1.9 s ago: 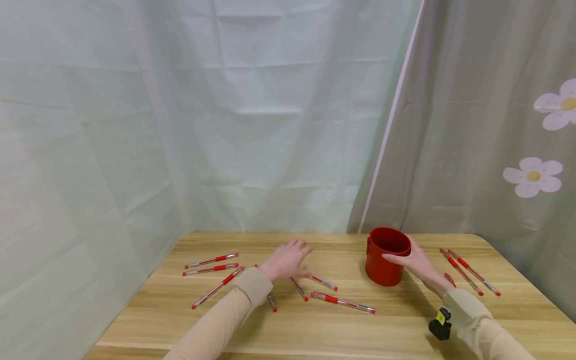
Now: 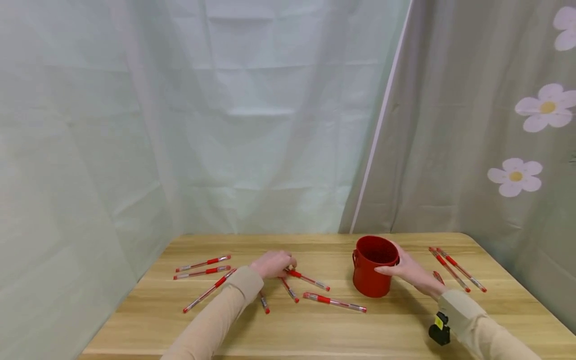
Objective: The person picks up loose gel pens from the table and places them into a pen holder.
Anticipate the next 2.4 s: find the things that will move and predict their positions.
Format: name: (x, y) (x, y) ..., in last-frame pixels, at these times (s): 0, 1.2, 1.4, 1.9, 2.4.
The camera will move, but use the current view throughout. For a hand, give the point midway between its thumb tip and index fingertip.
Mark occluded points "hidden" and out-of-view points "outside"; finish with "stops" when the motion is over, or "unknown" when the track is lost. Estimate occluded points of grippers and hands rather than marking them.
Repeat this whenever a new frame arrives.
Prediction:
red gel pen: (308, 279) (308, 279) (307, 275) (308, 270) (304, 261)
left hand: (280, 275) (278, 273) (278, 274) (279, 266) (280, 254)

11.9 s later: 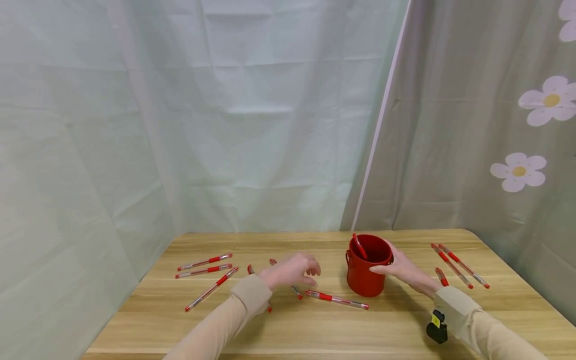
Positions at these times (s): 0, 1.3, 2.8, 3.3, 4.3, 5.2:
red gel pen: (337, 299) (337, 299) (336, 298) (336, 292) (337, 287) (329, 255)
left hand: (308, 283) (305, 297) (302, 294) (303, 287) (313, 275) (311, 235)

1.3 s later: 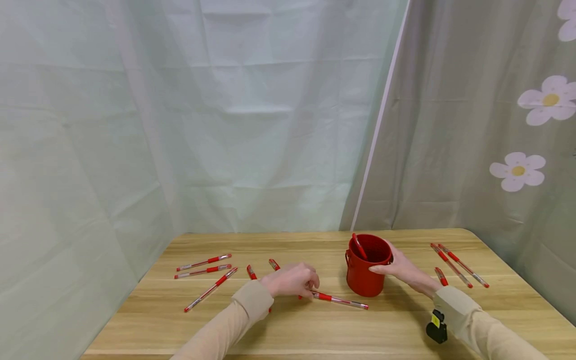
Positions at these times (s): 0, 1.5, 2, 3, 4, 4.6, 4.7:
red gel pen: (337, 299) (336, 298) (336, 292) (337, 287) (329, 255) (338, 236) (341, 232)
left hand: (305, 297) (302, 294) (303, 287) (313, 276) (311, 235) (321, 212) (324, 208)

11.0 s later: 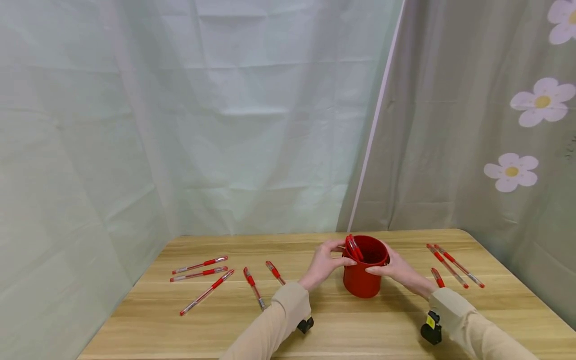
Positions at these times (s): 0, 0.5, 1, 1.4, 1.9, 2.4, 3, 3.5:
red bucket pen holder: (364, 268) (361, 267) (352, 267) (344, 268) (337, 269) (331, 271) stops
left hand: (344, 254) (341, 253) (332, 254) (323, 254) (315, 255) (310, 257) (287, 247) (269, 253)
right hand: (359, 256) (356, 256) (346, 256) (338, 256) (329, 258) (324, 259) stops

